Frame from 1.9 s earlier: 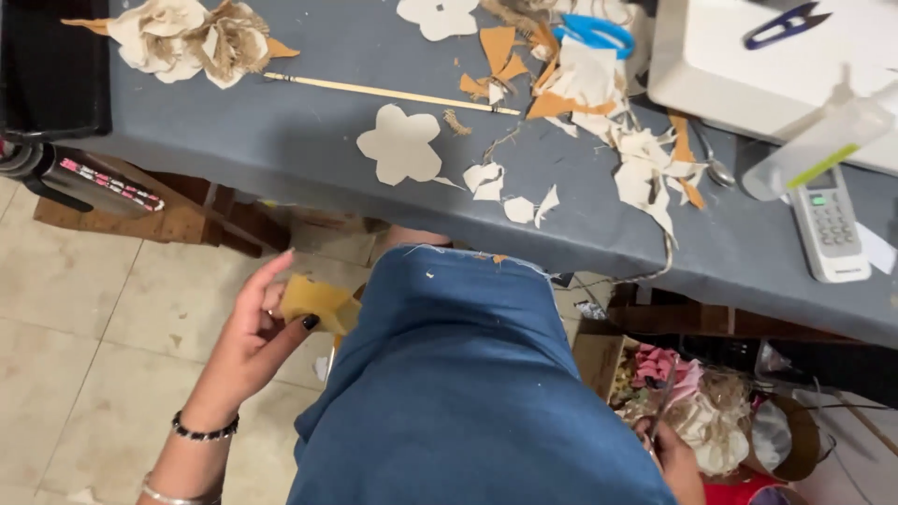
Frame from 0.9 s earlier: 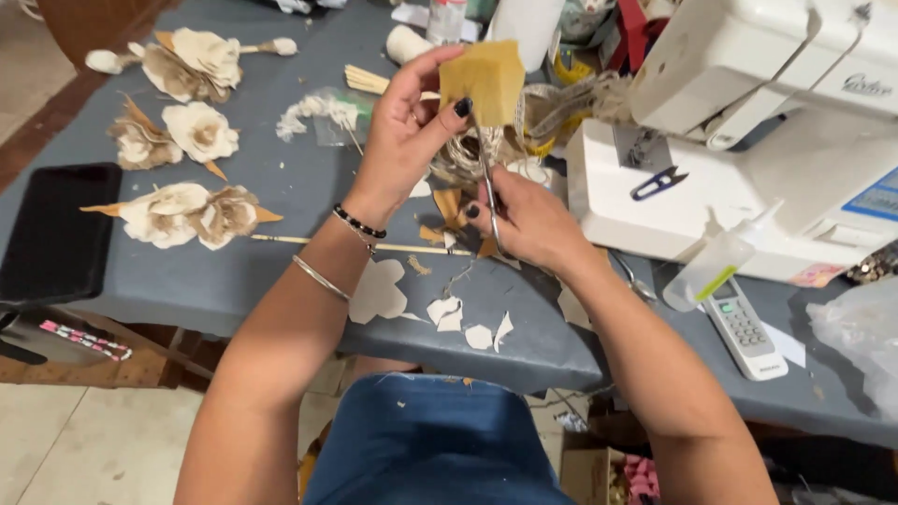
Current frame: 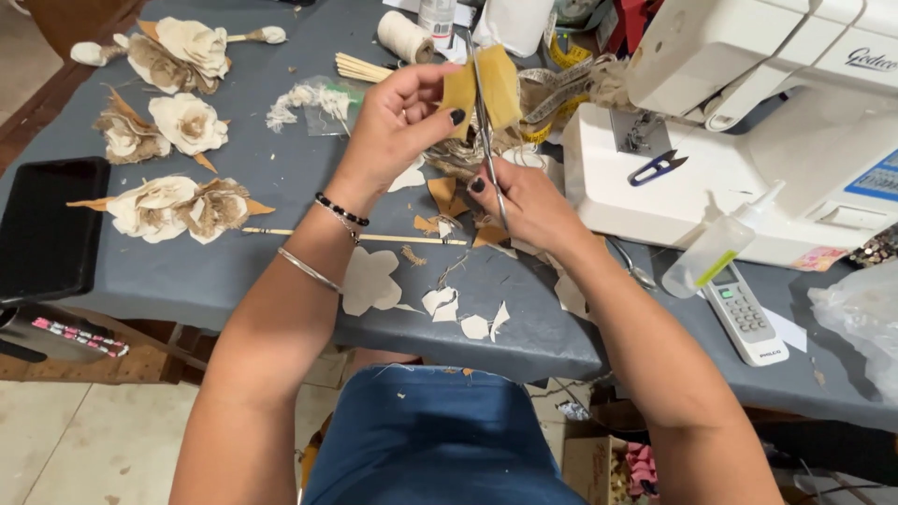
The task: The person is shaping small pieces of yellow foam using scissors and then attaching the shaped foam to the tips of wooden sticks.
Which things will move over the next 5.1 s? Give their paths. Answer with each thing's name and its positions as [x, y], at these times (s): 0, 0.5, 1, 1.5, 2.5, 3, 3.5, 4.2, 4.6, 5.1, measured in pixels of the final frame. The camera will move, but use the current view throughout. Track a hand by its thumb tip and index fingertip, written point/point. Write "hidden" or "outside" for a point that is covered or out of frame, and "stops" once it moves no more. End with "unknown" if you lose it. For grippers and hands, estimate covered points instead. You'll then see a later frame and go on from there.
yellow foam piece: [466, 93] [421, 99] [484, 131] [473, 86] [448, 91] [425, 71] [445, 85] [410, 64] [461, 130] [442, 69]
large metal scissors: [485, 140] [466, 142] [572, 109] [537, 110] [480, 137] [500, 123] [485, 141] [490, 133] [558, 104] [515, 122]
left hand: [459, 117]/[462, 71] [414, 103]/[427, 72] [464, 140]/[487, 114] [457, 103]/[445, 84] [442, 95]/[434, 70] [428, 79]/[437, 49] [447, 94]/[454, 67] [415, 63]/[411, 40] [478, 139]/[463, 99] [448, 93]/[444, 64]
right hand: [473, 181]/[491, 195] [459, 181]/[497, 211] [501, 145]/[498, 127] [512, 151]/[496, 156] [468, 181]/[492, 200] [493, 172]/[487, 196] [469, 188]/[481, 199] [481, 177]/[486, 204] [490, 151]/[484, 140] [496, 162]/[492, 167]

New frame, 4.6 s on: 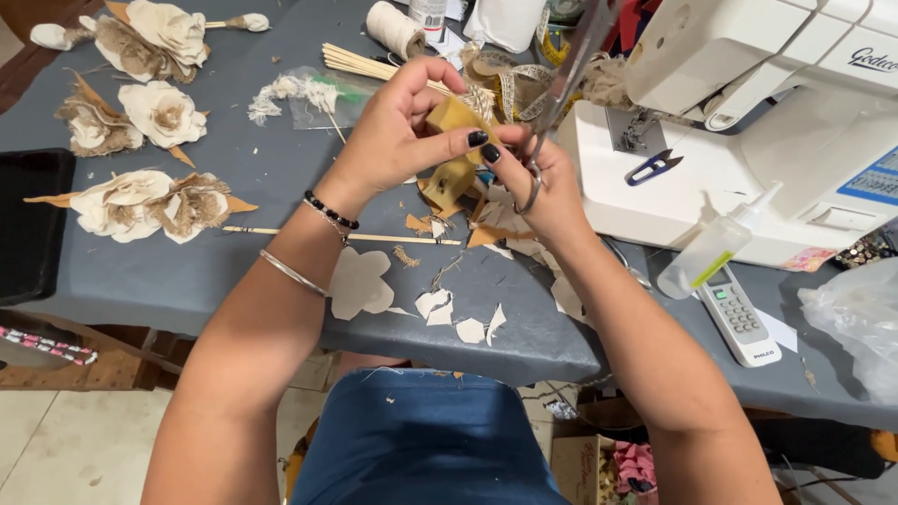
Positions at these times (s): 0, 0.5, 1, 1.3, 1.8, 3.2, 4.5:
yellow foam piece: [457, 126] [438, 62] [434, 60] [420, 46] [457, 71] [467, 111] [481, 120]
large metal scissors: [557, 101] [512, 119] [482, 133] [477, 123] [481, 152] [561, 105] [574, 112]
left hand: [476, 136]/[460, 94] [445, 87]/[440, 57] [441, 81]/[440, 58] [424, 67]/[424, 40] [454, 102]/[440, 61] [443, 107]/[462, 107] [476, 135]/[481, 92]
right hand: [487, 149]/[480, 138] [494, 160]/[487, 166] [467, 181]/[485, 188] [468, 179]/[489, 195] [463, 194]/[489, 187] [509, 142]/[489, 136] [502, 148]/[499, 122]

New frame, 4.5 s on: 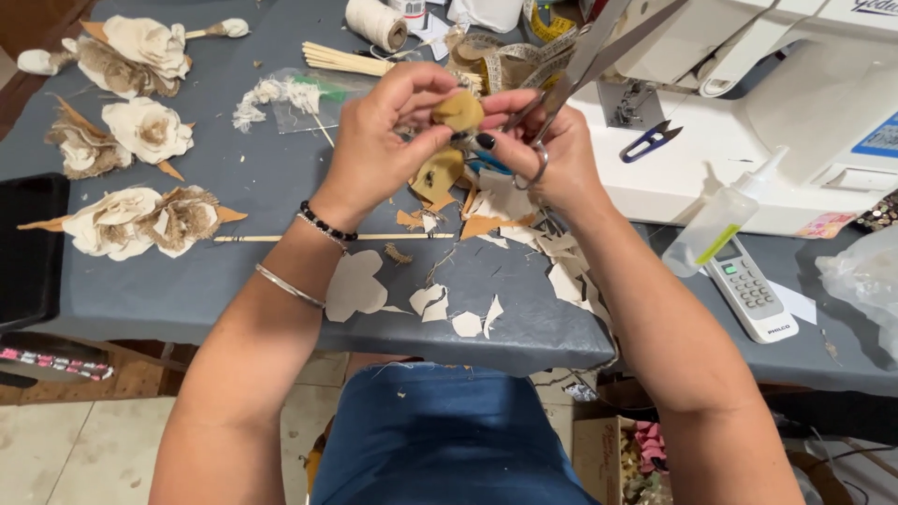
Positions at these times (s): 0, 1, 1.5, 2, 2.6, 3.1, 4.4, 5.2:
yellow foam piece: [457, 111] [323, 201] [306, 206] stops
yellow foam strip: [438, 173] [438, 173] [433, 190] [453, 136] [218, 215] [73, 350] [308, 26] [317, 31]
large metal scissors: [558, 93] [412, 155] [419, 157] [524, 119] [430, 184] [445, 189] stops
wooden stick: [344, 237] [344, 237] [344, 237] [344, 237] [344, 237] [299, 242] [449, 114] [458, 117]
left hand: [456, 127]/[455, 80] [375, 203]/[362, 168] [419, 178]/[425, 188] [400, 161]/[343, 198] [261, 220]/[254, 189] [139, 358]/[101, 292] [317, 52]/outside [330, 62]/[317, 6]
right hand: [484, 137]/[479, 110] [448, 182]/[437, 177] [471, 172]/[449, 160] [473, 140]/[470, 136] [466, 211]/[475, 203] [380, 233]/[379, 232] [510, 153]/[483, 122] [517, 151]/[483, 123]

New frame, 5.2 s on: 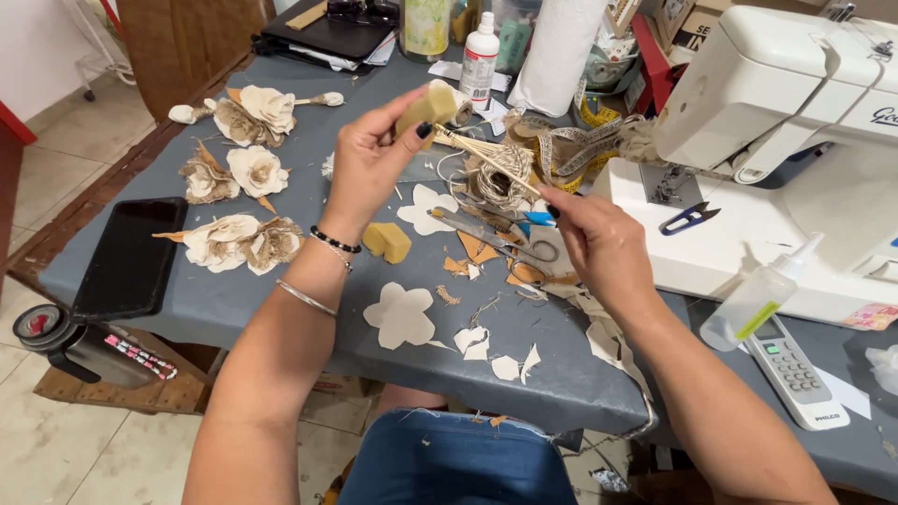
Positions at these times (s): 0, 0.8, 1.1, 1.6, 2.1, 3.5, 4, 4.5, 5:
yellow foam strip: [428, 112] [476, 168] [464, 191] [478, 178] [485, 177] [557, 188] [494, 155] [491, 156] [494, 173]
wooden stick: [522, 184] [544, 221] [538, 243] [543, 243] [546, 233] [599, 174] [579, 194] [570, 223] [584, 231]
left hand: [426, 134]/[422, 93] [453, 187]/[473, 142] [472, 215]/[485, 169] [481, 203]/[483, 150] [488, 212]/[485, 150] [486, 192]/[490, 158] [489, 182]/[483, 151] [484, 179]/[469, 151] [490, 198]/[473, 173]
right hand: [569, 216]/[542, 190] [539, 225]/[525, 205] [531, 234]/[509, 215] [522, 229]/[512, 220] [534, 225]/[524, 216] [558, 206]/[566, 211] [580, 198]/[558, 193] [558, 211]/[541, 201] [561, 213]/[545, 204]

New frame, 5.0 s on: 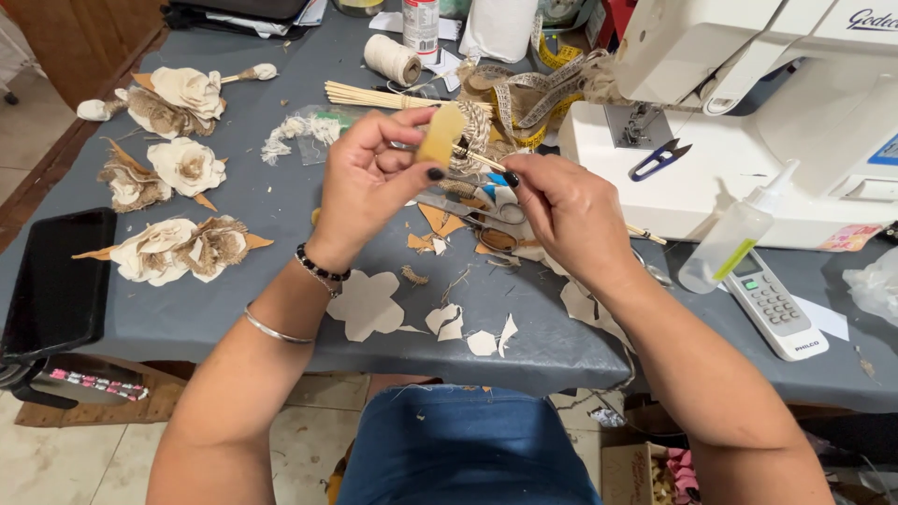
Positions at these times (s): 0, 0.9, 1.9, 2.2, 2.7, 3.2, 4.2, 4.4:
yellow foam strip: [441, 137] [444, 149] [446, 153] [441, 148] [597, 168] [591, 184] [575, 158] [572, 159]
wooden stick: [547, 191] [537, 205] [536, 208] [529, 201] [562, 243] [546, 260] [527, 250] [525, 249]
left hand: [439, 167]/[417, 140] [450, 162]/[444, 124] [454, 171]/[444, 130] [452, 163]/[417, 129] [579, 187]/[592, 100] [590, 223]/[554, 147] [575, 200]/[574, 160] [558, 195]/[568, 178]
right hand: [520, 173]/[503, 166] [505, 188]/[486, 178] [505, 183]/[487, 175] [494, 193]/[486, 159] [589, 225]/[587, 136] [604, 205]/[591, 192] [582, 182]/[591, 184] [581, 184]/[595, 186]

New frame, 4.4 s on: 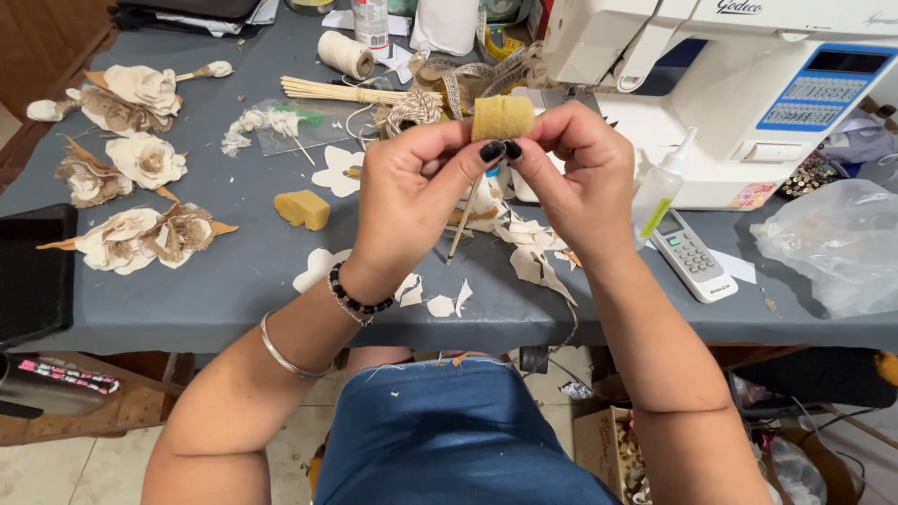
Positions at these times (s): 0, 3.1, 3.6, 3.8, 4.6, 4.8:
yellow foam strip: [502, 118] [244, 438] [450, 388] [456, 371] [473, 371] [464, 362]
wooden stick: [470, 199] [291, 421] [356, 392] [364, 395] [366, 404] [355, 401]
left hand: [491, 147]/[500, 134] [294, 427]/[299, 401] [430, 391]/[431, 377] [433, 384]/[439, 363] [461, 392]/[453, 346] [443, 371]/[447, 358]
right hand: [513, 141]/[525, 142] [645, 367]/[652, 365] [458, 400]/[451, 371] [463, 377]/[462, 358] [478, 375]/[478, 355] [472, 381]/[463, 345]

